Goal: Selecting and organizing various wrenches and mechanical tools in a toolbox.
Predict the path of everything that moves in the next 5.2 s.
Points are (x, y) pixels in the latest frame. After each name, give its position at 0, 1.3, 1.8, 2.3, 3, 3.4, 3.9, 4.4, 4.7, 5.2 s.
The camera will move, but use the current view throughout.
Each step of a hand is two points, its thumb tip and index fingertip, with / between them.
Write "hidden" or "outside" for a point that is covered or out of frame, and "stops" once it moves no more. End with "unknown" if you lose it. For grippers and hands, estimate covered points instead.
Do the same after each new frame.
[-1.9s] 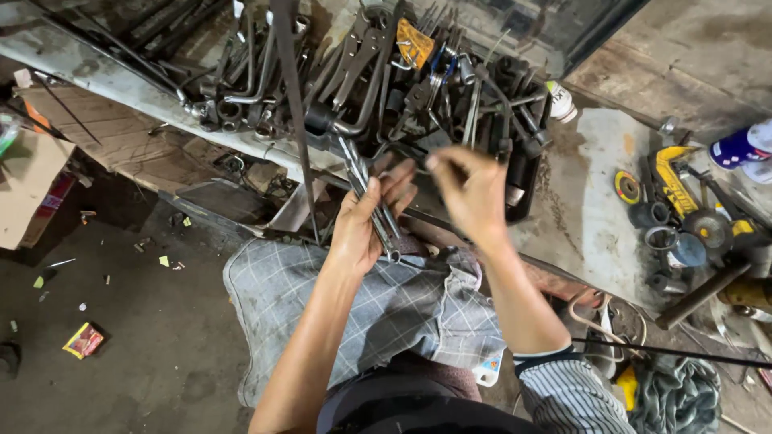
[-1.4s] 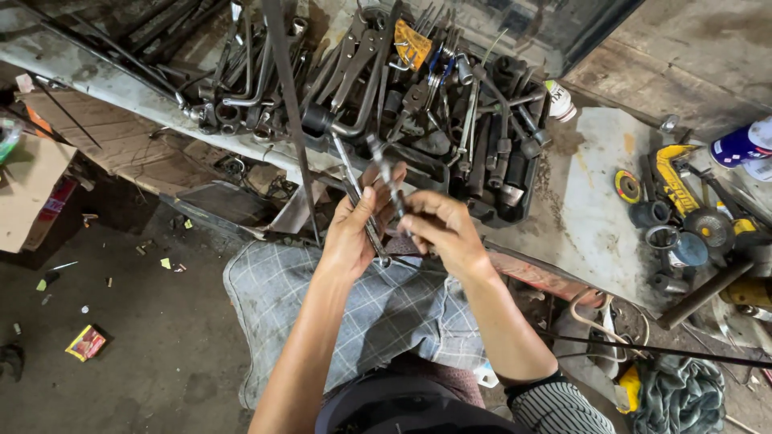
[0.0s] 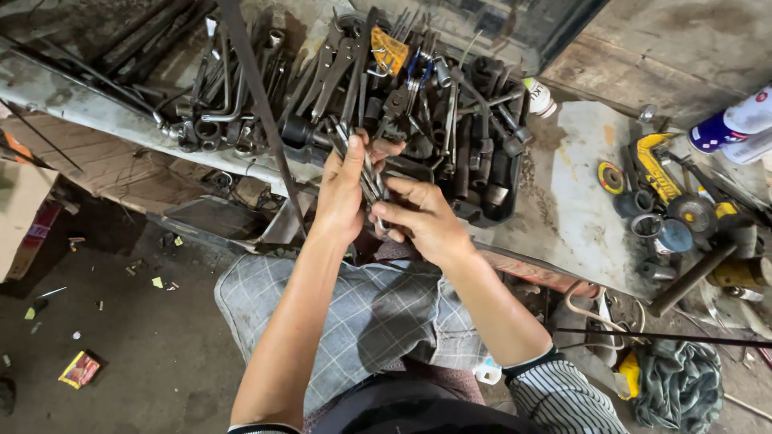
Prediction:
bunch of drill bits and a small wrench: (365, 176) (356, 122) (369, 101) (363, 100) (363, 100) (363, 100) (363, 100) (363, 100) hidden hidden
Y-shaped socket wrench: (485, 105) (485, 105) (493, 100) (499, 96) (496, 91) (486, 100) (498, 93) stops
left hand: (352, 138)/(370, 145) (345, 155)/(336, 127) (359, 150)/(358, 124) (350, 221)/(355, 208) (343, 234)/(347, 222) (338, 236)/(344, 227) (346, 239)/(352, 230) (351, 217)/(358, 206) (353, 125)/(359, 109) (353, 127)/(364, 99)
right hand: (376, 207)/(374, 206) (368, 104)/(376, 102) (424, 95)/(420, 80) (483, 105)/(508, 91) (497, 84)/(490, 69) (488, 104)/(483, 97) (439, 139)/(442, 134) (401, 112)/(409, 116) (428, 72)/(442, 73) (373, 110)/(388, 103)

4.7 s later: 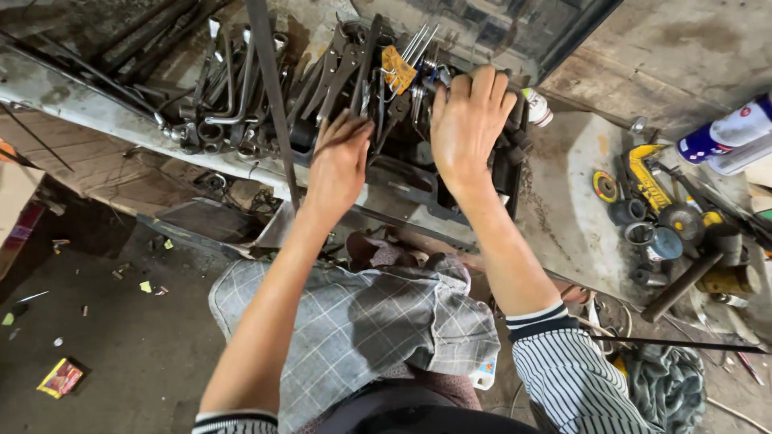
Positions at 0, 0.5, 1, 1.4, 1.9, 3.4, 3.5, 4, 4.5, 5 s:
hex key set in yellow holder: (397, 70) (397, 70) (397, 70) (409, 75) (395, 63) (397, 56) stops
left hand: (362, 139)/(369, 123) (360, 140)/(372, 113) (360, 120)/(365, 113) (401, 68)/(405, 40) (387, 60)/(383, 43) (377, 124)/(371, 113) (377, 122)/(371, 113) (381, 128)/(373, 114) (387, 129)/(373, 116) (387, 113)/(379, 107)
right hand: (438, 89)/(452, 90) (382, 124)/(396, 117) (398, 137)/(394, 125) (413, 126)/(414, 120) (407, 71)/(411, 48) (380, 100)/(389, 99) (382, 95)/(390, 92) (441, 35)/(437, 47) (411, 73)/(426, 53) (404, 79)/(397, 56)

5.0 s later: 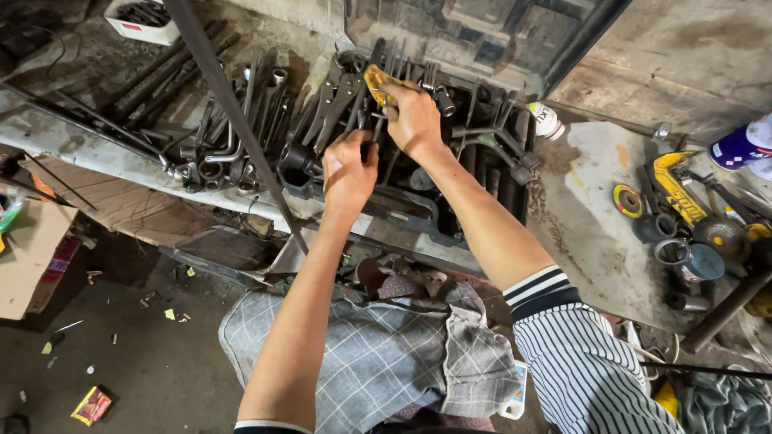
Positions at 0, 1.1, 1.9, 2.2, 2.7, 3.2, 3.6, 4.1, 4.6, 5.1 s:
Y-shaped socket wrench: (496, 131) (496, 131) (496, 131) (496, 131) (496, 131) (496, 131) (496, 123) (490, 126) (487, 122) (531, 72)
left hand: (373, 144)/(365, 139) (373, 158)/(359, 149) (331, 169)/(330, 122) (328, 166)/(334, 125) (338, 161)/(344, 131) (353, 163)/(362, 150) (350, 162)/(356, 158) (348, 163)/(353, 161) stops
right hand: (390, 108)/(381, 86) (427, 67)/(437, 69) (373, 108)/(372, 99) (389, 128)/(387, 125) (384, 129)/(364, 130) (379, 138)/(365, 130) (490, 140)/(493, 111) (488, 139)/(490, 118) (489, 138)/(497, 118) (531, 71)/(537, 61)

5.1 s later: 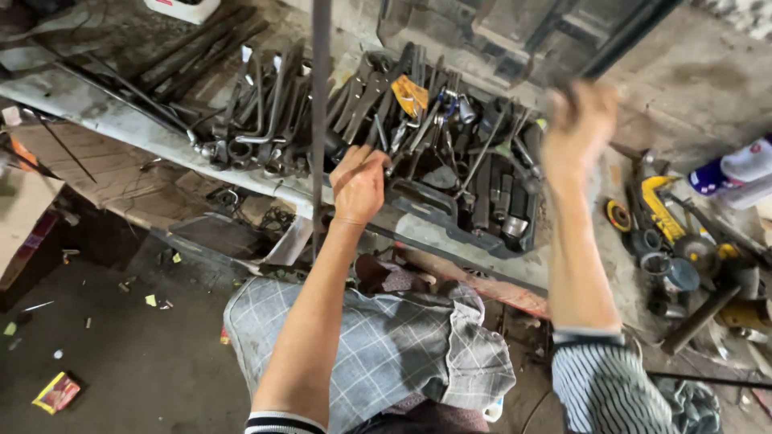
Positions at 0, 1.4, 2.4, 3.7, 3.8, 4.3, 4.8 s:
Y-shaped socket wrench: (562, 99) (393, 95) stops
Y-shaped socket wrench: (507, 149) (507, 149) (507, 149) (507, 149) (507, 149) (517, 160) (522, 156)
left hand: (377, 164)/(380, 164) (371, 165)/(377, 150) (414, 185)/(407, 175) (421, 171)/(415, 162) (421, 170)/(417, 162) (408, 213)/(405, 188) (408, 216)/(409, 189)
right hand: (561, 98)/(567, 90) (475, 156)/(487, 153) (438, 132)/(444, 129) (427, 140)/(426, 145) (448, 133)/(443, 128) (517, 173)/(511, 150) (464, 112)/(460, 79)

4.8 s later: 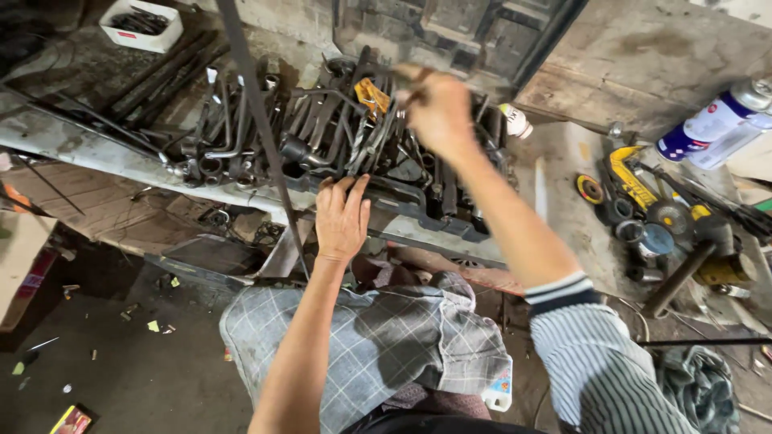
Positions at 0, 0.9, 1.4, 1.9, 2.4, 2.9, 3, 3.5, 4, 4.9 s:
Y-shaped socket wrench: (472, 132) (475, 121) (480, 123) (427, 118) (381, 118) (370, 60) (360, 62) (359, 55) (355, 75) (354, 80)
left hand: (368, 200)/(365, 175) (369, 200)/(364, 175) (371, 145)/(371, 129) (404, 152)/(375, 117) (366, 139)/(362, 144) (346, 146)/(332, 120) (346, 148)/(335, 118) (349, 154)/(338, 113) stops
right hand: (404, 95)/(395, 64) (334, 96)/(333, 78) (478, 132)/(482, 109) (424, 132)/(411, 116) (391, 149)/(396, 120) (382, 84)/(385, 64) (371, 81)/(370, 62) (369, 72)/(367, 55) (373, 80)/(370, 77) (358, 97)/(357, 95)

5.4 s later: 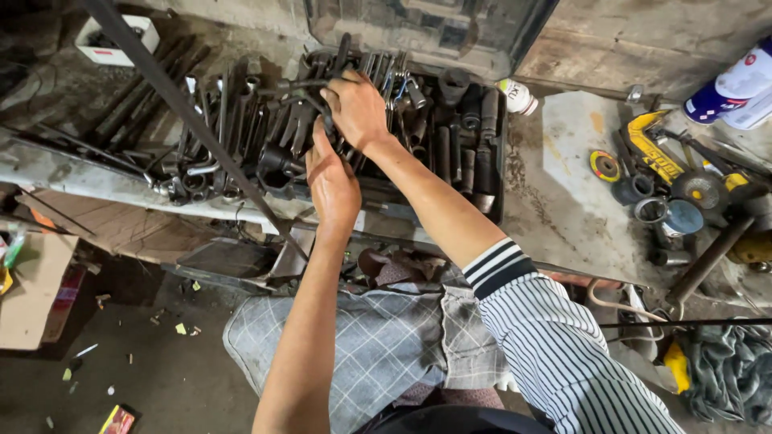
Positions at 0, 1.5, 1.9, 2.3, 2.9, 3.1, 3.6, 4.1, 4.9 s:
long dark steel tool: hidden hidden (484, 98) (466, 39) (467, 49) (462, 80) hidden hidden hidden
left hand: (338, 162)/(318, 119) (345, 152)/(345, 130) (433, 176)/(427, 157) (452, 196)/(438, 162) (451, 181)/(453, 147) (450, 172)/(447, 136) (331, 249)/(334, 238) (225, 146)/(214, 140) (233, 130)/(200, 131)
right hand: (325, 91)/(330, 94) (461, 131)/(463, 109) (478, 136)/(456, 131) (449, 84)/(447, 79) (460, 87)/(453, 83) (459, 96)/(453, 88) (338, 175)/(338, 168) (345, 175)/(346, 170) (344, 183)/(344, 176)

